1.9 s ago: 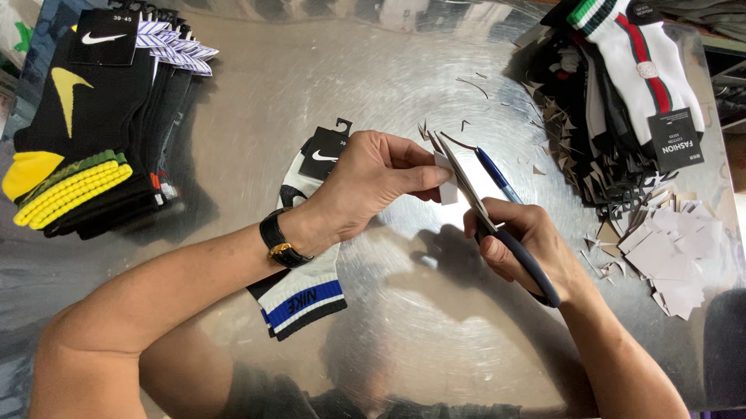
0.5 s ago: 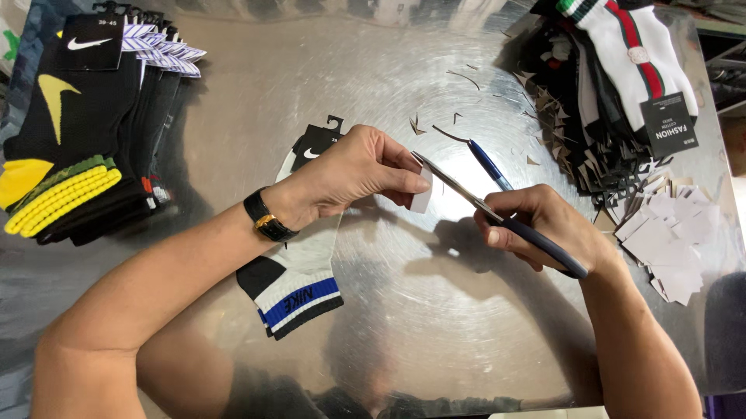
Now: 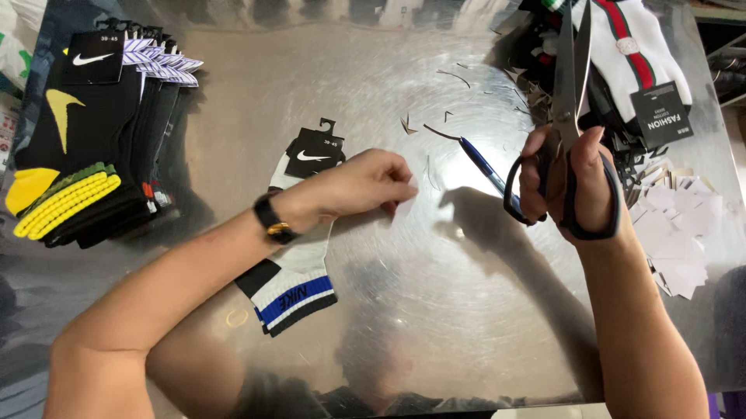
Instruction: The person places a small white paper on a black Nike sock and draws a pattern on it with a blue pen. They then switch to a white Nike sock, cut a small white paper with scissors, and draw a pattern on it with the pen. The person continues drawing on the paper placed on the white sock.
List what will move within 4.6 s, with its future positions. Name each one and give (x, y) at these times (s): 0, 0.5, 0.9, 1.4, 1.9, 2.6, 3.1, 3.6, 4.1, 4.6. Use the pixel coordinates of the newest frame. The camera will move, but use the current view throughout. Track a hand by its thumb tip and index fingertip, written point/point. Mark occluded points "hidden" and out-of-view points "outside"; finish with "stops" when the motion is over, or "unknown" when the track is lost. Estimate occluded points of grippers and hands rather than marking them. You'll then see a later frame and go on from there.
black-handled scissors: (567, 130) (571, 121) (539, 144) (585, 134) (578, 140) (488, 186) (458, 199) (458, 199) (457, 200) (520, 166)
small white paper: (432, 178) (453, 163) (470, 151) (443, 154) (471, 144) (428, 152) (428, 151) (428, 151) (427, 155) (432, 192)
left hand: (420, 177)/(413, 182) (445, 118)/(438, 123) (457, 156)/(461, 156) (431, 169)/(433, 149) (463, 155)/(467, 151) (433, 161)/(441, 155) (429, 160)/(438, 154) (430, 161)/(438, 155) (431, 162)/(440, 158) (440, 200)/(439, 199)
right hand: (606, 132)/(527, 150) (605, 119)/(532, 139) (508, 152)/(502, 155) (527, 142)/(541, 136) (545, 144)/(540, 132) (477, 205)/(451, 188) (451, 229)/(432, 205) (449, 228)/(433, 209) (451, 225)/(434, 218) (456, 196)/(485, 172)

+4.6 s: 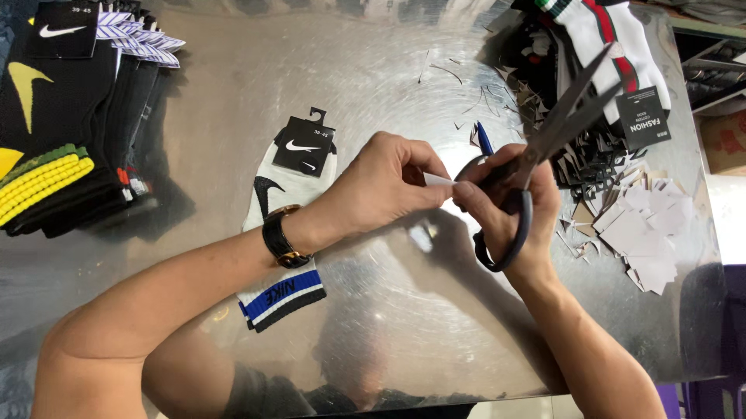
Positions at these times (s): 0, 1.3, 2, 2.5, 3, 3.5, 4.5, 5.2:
black-handled scissors: (530, 159) (459, 183) (463, 185) (464, 189) (468, 195) (471, 199) (535, 214) (535, 214)
small white paper: (438, 182) (449, 134) (450, 136) (447, 135) (446, 137) (444, 140) (389, 194) (388, 194)
left hand: (446, 190)/(445, 189) (441, 148)/(445, 148) (442, 150)/(448, 145) (440, 149)/(448, 144) (441, 147)/(446, 147) (437, 150)/(442, 150) (388, 212)/(371, 212) (382, 211)/(380, 203)
right hand: (463, 187)/(493, 164) (455, 215)/(431, 168) (459, 211)/(430, 168) (464, 214)/(441, 210) (475, 222)/(454, 221) (478, 224)/(461, 226) (476, 221)/(496, 171) (413, 93)/(432, 84)

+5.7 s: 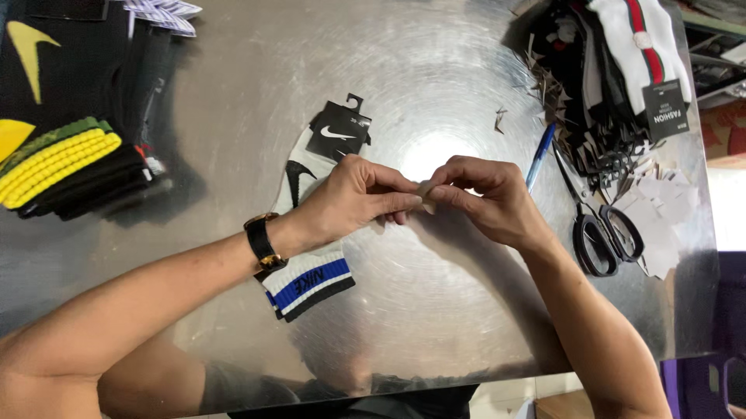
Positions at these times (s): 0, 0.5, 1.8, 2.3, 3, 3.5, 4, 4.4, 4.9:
blue ballpoint pen: (539, 161) (530, 171) (482, 168) (476, 165) (481, 167) (479, 165) (482, 163) (488, 155) (488, 156)
left hand: (414, 206)/(422, 205) (398, 213)/(422, 191) (405, 266)/(416, 200) (403, 267)/(415, 201) (404, 269)/(416, 200) (404, 269)/(416, 200) (404, 267)/(416, 199) (404, 271)/(420, 197) (404, 274)/(417, 197)
right hand: (437, 192)/(431, 189) (539, 180)/(531, 168) (444, 191)/(459, 185) (439, 193)/(455, 185) (442, 187)/(460, 180) (442, 182)/(462, 177) (446, 177)/(468, 174) stops

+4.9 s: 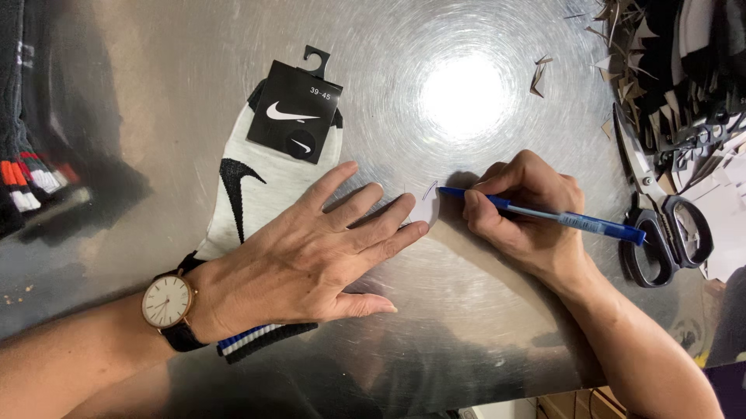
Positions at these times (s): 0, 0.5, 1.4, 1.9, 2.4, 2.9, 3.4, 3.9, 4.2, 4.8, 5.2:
small white paper: (423, 201) (423, 201) (423, 201) (423, 201) (423, 201) (423, 201) (423, 201) (423, 201) (423, 201) (423, 201) (430, 224)
blue ballpoint pen: (541, 213) (544, 216) (541, 209) (546, 214) (545, 224) (547, 229) (541, 240) (536, 224) (530, 224) (553, 224) (545, 233)
left hand: (390, 322)/(422, 226) (389, 323)/(423, 225) (396, 319)/(423, 226) (395, 318)/(424, 225) (396, 318)/(422, 224) (393, 316)/(423, 224) (391, 318)/(421, 225) (389, 316)/(421, 223) (387, 318)/(419, 223) (391, 318)/(421, 225) (384, 328)/(407, 246)
right hand: (469, 191)/(488, 193) (473, 194)/(493, 198) (470, 194)/(488, 193) (471, 201)/(491, 202) (466, 209)/(491, 207) (469, 213)/(493, 212) (460, 227)/(487, 226) (464, 213)/(483, 209) (455, 211)/(476, 207) (474, 221)/(491, 222) (466, 229)/(486, 224)

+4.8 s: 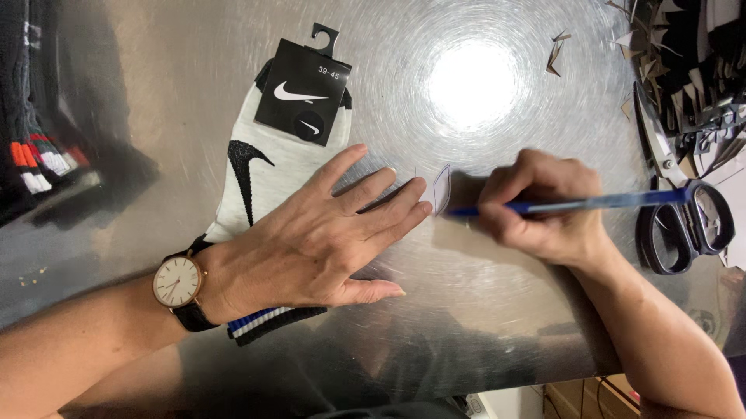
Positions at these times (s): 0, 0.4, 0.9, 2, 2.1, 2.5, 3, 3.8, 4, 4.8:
small white paper: (435, 189) (437, 207) (436, 206) (436, 206) (436, 206) (436, 206) (436, 206) (442, 198) stops
blue ballpoint pen: (565, 205) (557, 214) (544, 213) (543, 212) (542, 211) (542, 213) (544, 211) (539, 200) (539, 199) (540, 208)
left hand: (398, 302)/(428, 208) (392, 313)/(414, 230) (391, 314)/(415, 230) (390, 313)/(414, 231) (389, 314)/(414, 231) (389, 314)/(413, 232) (390, 314)/(415, 232) (396, 317)/(429, 223) stops
right hand: (482, 203)/(501, 204) (474, 212)/(495, 206) (462, 215)/(482, 206) (464, 211)/(484, 205) (462, 209)/(483, 203) (464, 206)/(485, 202) (466, 200)/(488, 196) (467, 182)/(486, 179) (467, 183)/(485, 179) (467, 195)/(485, 191)

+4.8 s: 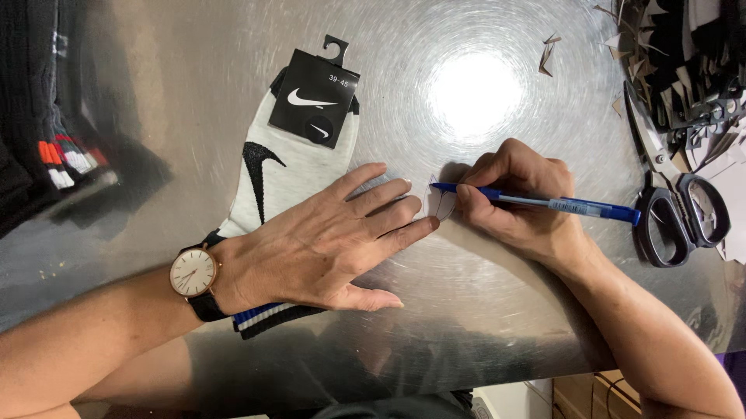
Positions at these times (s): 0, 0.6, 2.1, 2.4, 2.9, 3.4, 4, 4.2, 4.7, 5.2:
small white paper: (443, 197) (442, 204) (442, 204) (466, 201) (456, 194) (456, 194) (456, 194) (456, 194) (449, 192) (448, 194)
blue ballpoint pen: (534, 200) (533, 204) (552, 195) (557, 197) (549, 198) (549, 199) (554, 199) (560, 202) (557, 214) (557, 201)
left hand: (397, 312)/(423, 222) (399, 314)/(426, 224) (396, 281)/(418, 211) (421, 298)/(440, 210) (397, 272)/(438, 189) (394, 267)/(439, 188) (396, 263)/(437, 191) (392, 263)/(441, 200) (390, 272)/(432, 208) (387, 271)/(431, 208)
right hand: (463, 191)/(480, 186) (459, 203)/(477, 195) (505, 222)/(496, 202) (484, 208)/(498, 201) (474, 205)/(491, 199) (476, 209)/(491, 203) (478, 216)/(496, 212) (482, 214)/(500, 211) (479, 222)/(496, 215) (478, 202)/(498, 197)

